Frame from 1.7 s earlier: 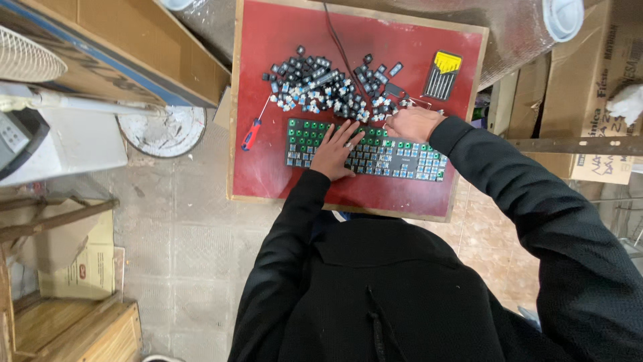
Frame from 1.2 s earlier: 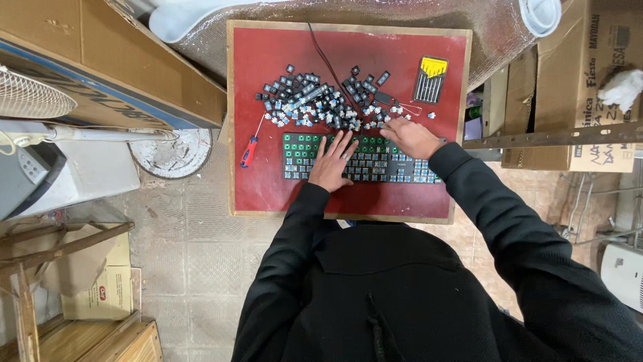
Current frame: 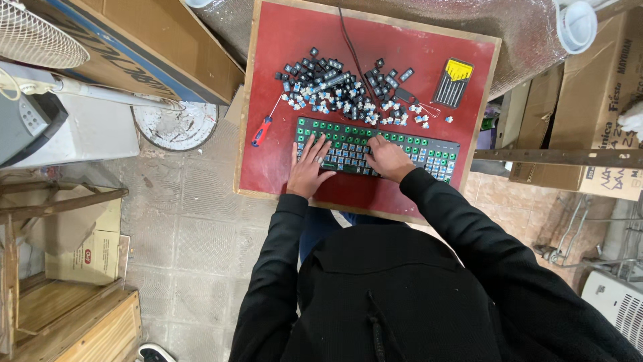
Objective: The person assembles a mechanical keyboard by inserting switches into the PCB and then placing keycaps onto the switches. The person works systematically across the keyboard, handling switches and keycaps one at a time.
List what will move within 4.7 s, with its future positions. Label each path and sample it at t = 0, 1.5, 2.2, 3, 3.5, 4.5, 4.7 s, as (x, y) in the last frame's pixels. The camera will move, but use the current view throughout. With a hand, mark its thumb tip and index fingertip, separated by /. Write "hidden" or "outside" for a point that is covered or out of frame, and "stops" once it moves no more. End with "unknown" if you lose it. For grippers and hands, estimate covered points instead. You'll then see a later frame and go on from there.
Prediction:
small metal switch puller: (369, 147) (395, 100) (360, 142) (359, 140) (361, 133) (363, 141) (359, 139)
left hand: (336, 173)/(332, 141) (341, 169)/(346, 133) stops
right hand: (366, 157)/(370, 146) (390, 113)/(401, 102) (359, 152)/(364, 143) (366, 154)/(363, 144) (368, 151)/(367, 138) (365, 153)/(367, 145) (367, 153)/(365, 143)

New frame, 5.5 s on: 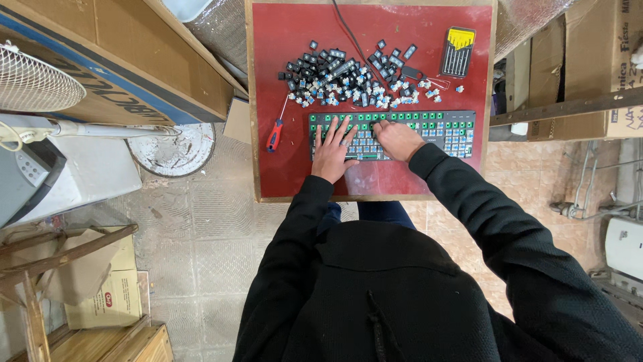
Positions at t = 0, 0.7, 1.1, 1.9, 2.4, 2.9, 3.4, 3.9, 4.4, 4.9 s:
small metal switch puller: (375, 130) (387, 106) (379, 118) (370, 129) (388, 111) (388, 137) (371, 135) (365, 132) stops
right hand: (387, 144)/(381, 133) (385, 120)/(391, 112) (378, 125)/(382, 117) (368, 137)/(373, 131) (385, 114)/(385, 109) (387, 135)/(383, 134) (366, 140)/(365, 127) (365, 140)/(361, 128) (366, 142)/(369, 130) (365, 142)/(367, 131)

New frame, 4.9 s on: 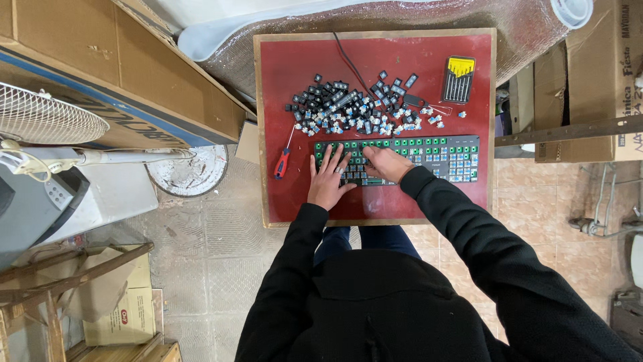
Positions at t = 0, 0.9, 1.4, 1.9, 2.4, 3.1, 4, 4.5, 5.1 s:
small metal switch puller: (366, 158) (386, 123) (374, 156) (380, 123) (366, 168) (369, 168) (379, 167) (361, 169) (355, 171)
right hand: (367, 169)/(370, 158) (380, 134)/(389, 125) (369, 162)/(373, 152) (379, 128)/(383, 116) (363, 177)/(363, 166) (366, 171)/(372, 168) (381, 169)/(386, 171) (360, 178)/(360, 166) (356, 179)/(356, 168)

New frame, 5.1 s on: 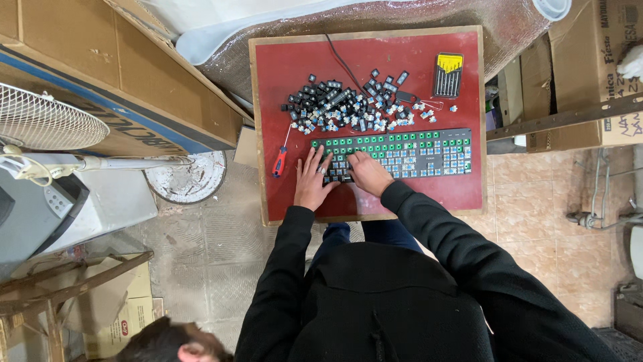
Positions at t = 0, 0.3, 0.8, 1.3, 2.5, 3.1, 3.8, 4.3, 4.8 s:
small metal switch puller: (351, 165) (352, 165) (347, 164) (357, 145) (351, 159) (355, 153) (356, 162) (350, 162) (348, 163)
right hand: (351, 173)/(351, 163) (349, 177)/(350, 163) (344, 174)/(349, 167) (353, 147)/(357, 143) (348, 171)/(352, 161) (352, 165)/(355, 155) (355, 170)/(357, 160) (352, 172)/(353, 164) (355, 170)/(349, 159)

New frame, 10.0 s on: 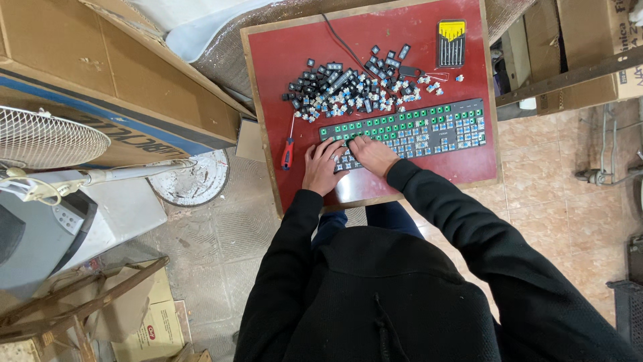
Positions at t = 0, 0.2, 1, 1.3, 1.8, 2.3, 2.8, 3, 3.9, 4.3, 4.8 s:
left hand: (348, 172)/(346, 149) (348, 171)/(346, 149) (347, 171)/(344, 149) (346, 170)/(344, 149) (346, 173)/(344, 152) (347, 169)/(343, 136) stops
right hand: (355, 153)/(354, 147) (356, 148)/(355, 146) (356, 154)/(359, 149) (357, 155)/(367, 150) (361, 156)/(371, 148) (355, 156)/(358, 145) (356, 154)/(361, 145) (355, 154)/(366, 144) (359, 153)/(366, 148) (356, 156)/(369, 147) (359, 155)/(357, 144)

